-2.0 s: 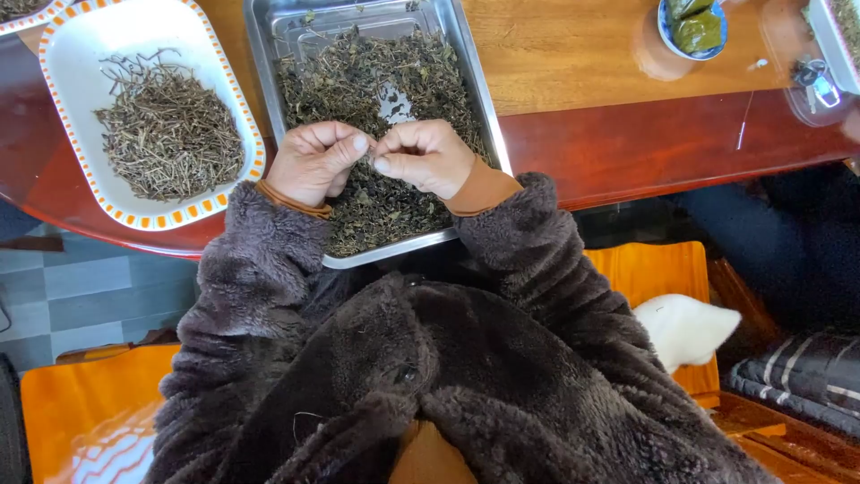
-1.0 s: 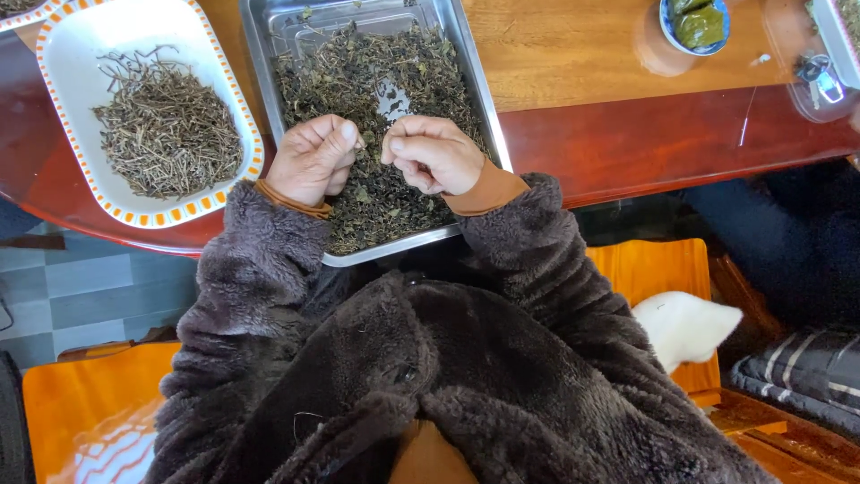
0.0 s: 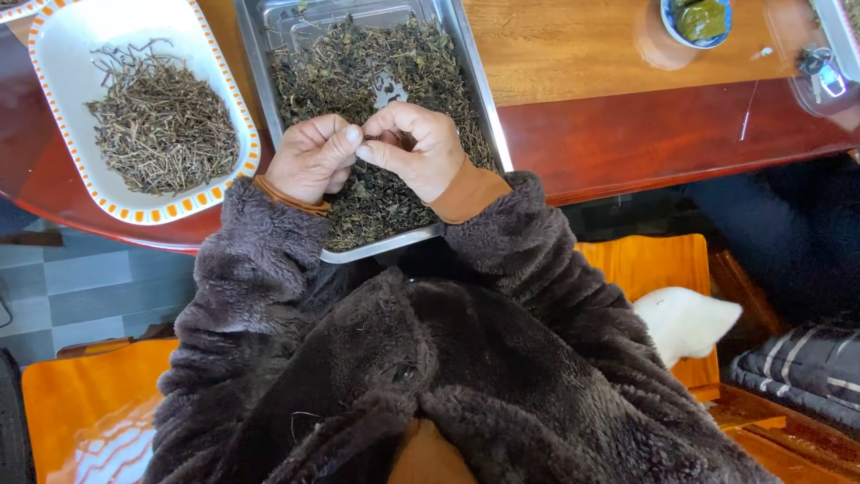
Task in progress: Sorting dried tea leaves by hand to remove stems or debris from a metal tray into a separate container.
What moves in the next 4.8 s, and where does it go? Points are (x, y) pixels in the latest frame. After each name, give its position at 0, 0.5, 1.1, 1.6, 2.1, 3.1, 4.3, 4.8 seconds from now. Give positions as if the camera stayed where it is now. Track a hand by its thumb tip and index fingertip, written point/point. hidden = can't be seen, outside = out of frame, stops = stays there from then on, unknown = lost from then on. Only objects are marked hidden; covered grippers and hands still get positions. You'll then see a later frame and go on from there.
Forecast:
small bunch of tea stems: hidden hidden (343, 171) (238, 146) (121, 119) hidden hidden hidden
left hand: (360, 127)/(353, 154) (280, 115)/(293, 131) (326, 142)/(325, 159) (315, 134)/(326, 136) (58, 100)/(58, 54) (337, 139)/(327, 112) outside unknown
right hand: (355, 144)/(362, 130) (409, 100)/(415, 90) (325, 111)/(315, 135) (301, 249)/(284, 179) (454, 100)/(418, 90) (404, 138)/(405, 133) (413, 151)/(413, 151) (410, 150)/(409, 147)

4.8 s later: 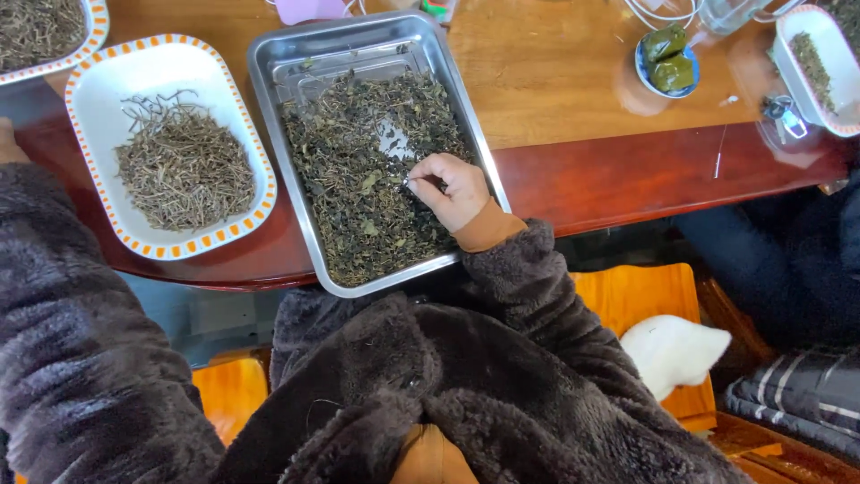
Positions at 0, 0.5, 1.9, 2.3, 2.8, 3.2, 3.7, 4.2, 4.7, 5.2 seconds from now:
right hand: (410, 178)/(410, 176) (405, 172)/(403, 171) (470, 177)/(464, 171) (426, 155)/(424, 142) (386, 195)/(379, 181) (412, 160)/(411, 162) (399, 168)/(397, 172) (419, 155)/(423, 159) (416, 193)/(414, 183) (408, 181)/(415, 166)

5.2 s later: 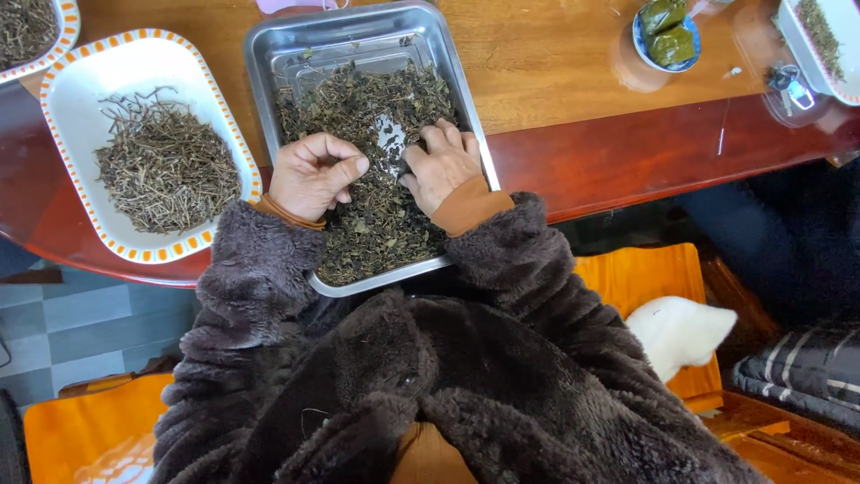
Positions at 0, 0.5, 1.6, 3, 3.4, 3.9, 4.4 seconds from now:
left hand: (367, 160)/(358, 160) (366, 158)/(359, 159) (351, 145)/(349, 145) stops
right hand: (404, 178)/(410, 163) (398, 150)/(391, 148) (377, 208)/(379, 187) (401, 197)/(411, 190) (417, 166)/(410, 152) (387, 196)/(387, 185) (394, 166)/(391, 173)

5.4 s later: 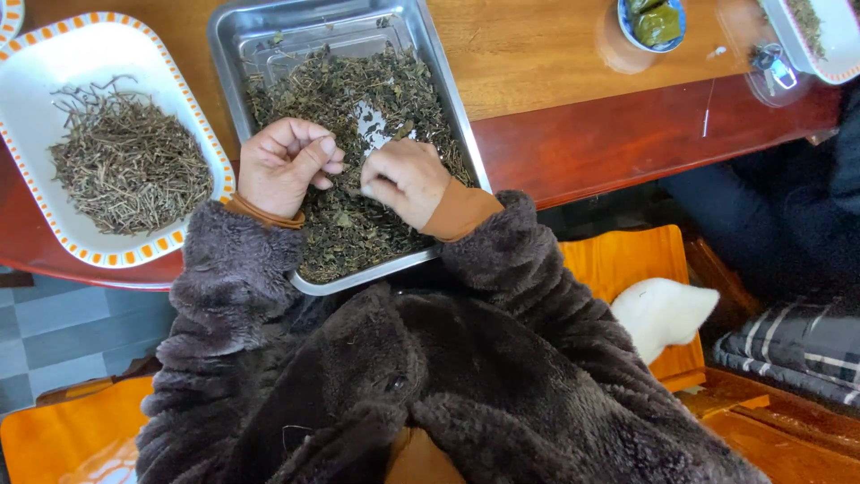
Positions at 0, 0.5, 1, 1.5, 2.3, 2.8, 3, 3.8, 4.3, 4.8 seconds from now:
left hand: (333, 139)/(330, 137) (336, 144)/(333, 142) (363, 175)/(354, 160) (329, 139)/(326, 144) (354, 168)/(355, 160) (366, 178)/(363, 157) (368, 178)/(364, 160) (355, 164)/(355, 167) (362, 165)/(357, 153) (356, 169)/(355, 170)
right hand: (364, 184)/(367, 186) (379, 151)/(373, 163) (363, 161)/(361, 173) (381, 166)/(382, 166) (366, 167)/(368, 167) (363, 156)/(361, 154) (358, 162)/(357, 158) (362, 154)/(365, 152) (363, 155)/(367, 160) (362, 157)/(367, 166)

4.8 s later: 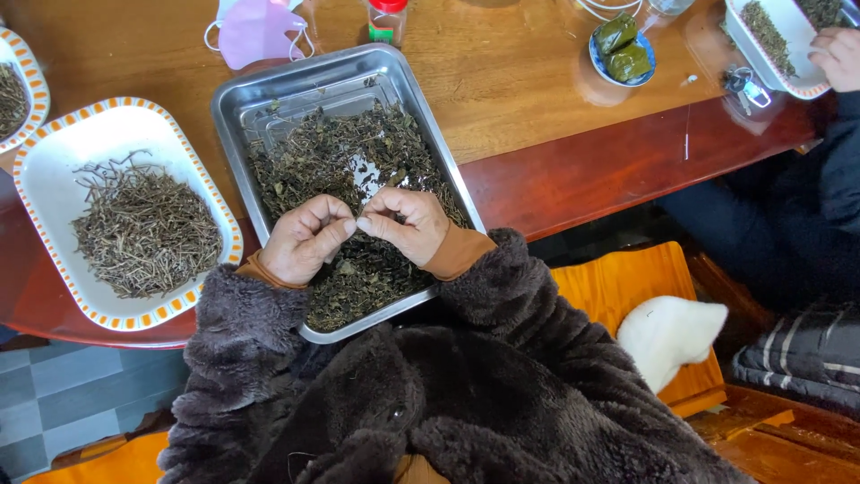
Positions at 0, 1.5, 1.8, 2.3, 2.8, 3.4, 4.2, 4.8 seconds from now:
left hand: (354, 223)/(353, 224) (358, 229)/(353, 220) (345, 215)/(340, 212) (313, 204)/(307, 209) (317, 202)/(327, 195) (361, 226)/(353, 214) (334, 202)/(333, 216) (342, 206)/(342, 215)
right hand: (358, 216)/(363, 223) (357, 226)/(354, 224) (360, 220)/(357, 224) (377, 214)/(370, 216) (370, 226)/(370, 225) (362, 223)/(364, 227) (358, 255)/(364, 232) (365, 249)/(373, 242)

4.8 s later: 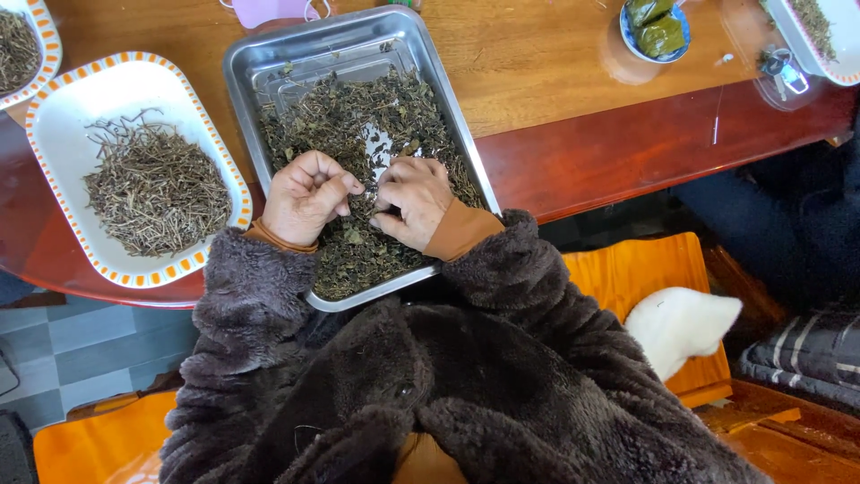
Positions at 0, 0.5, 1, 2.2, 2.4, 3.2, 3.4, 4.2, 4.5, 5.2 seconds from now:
left hand: (353, 170)/(352, 179) (351, 169)/(346, 178) (333, 167)/(336, 160) (333, 171)/(341, 161) (335, 173)/(342, 161) (341, 175)/(344, 164) (341, 175)/(345, 164) (342, 171)/(346, 167) (360, 185)/(355, 173) (366, 194)/(363, 183)
right hand: (374, 217)/(383, 211) (380, 199)/(387, 201) (370, 207)/(379, 199) (374, 187)/(371, 176) (375, 184)/(370, 176) (371, 204)/(372, 197) (366, 227)/(365, 206) (370, 195)/(362, 191) stops

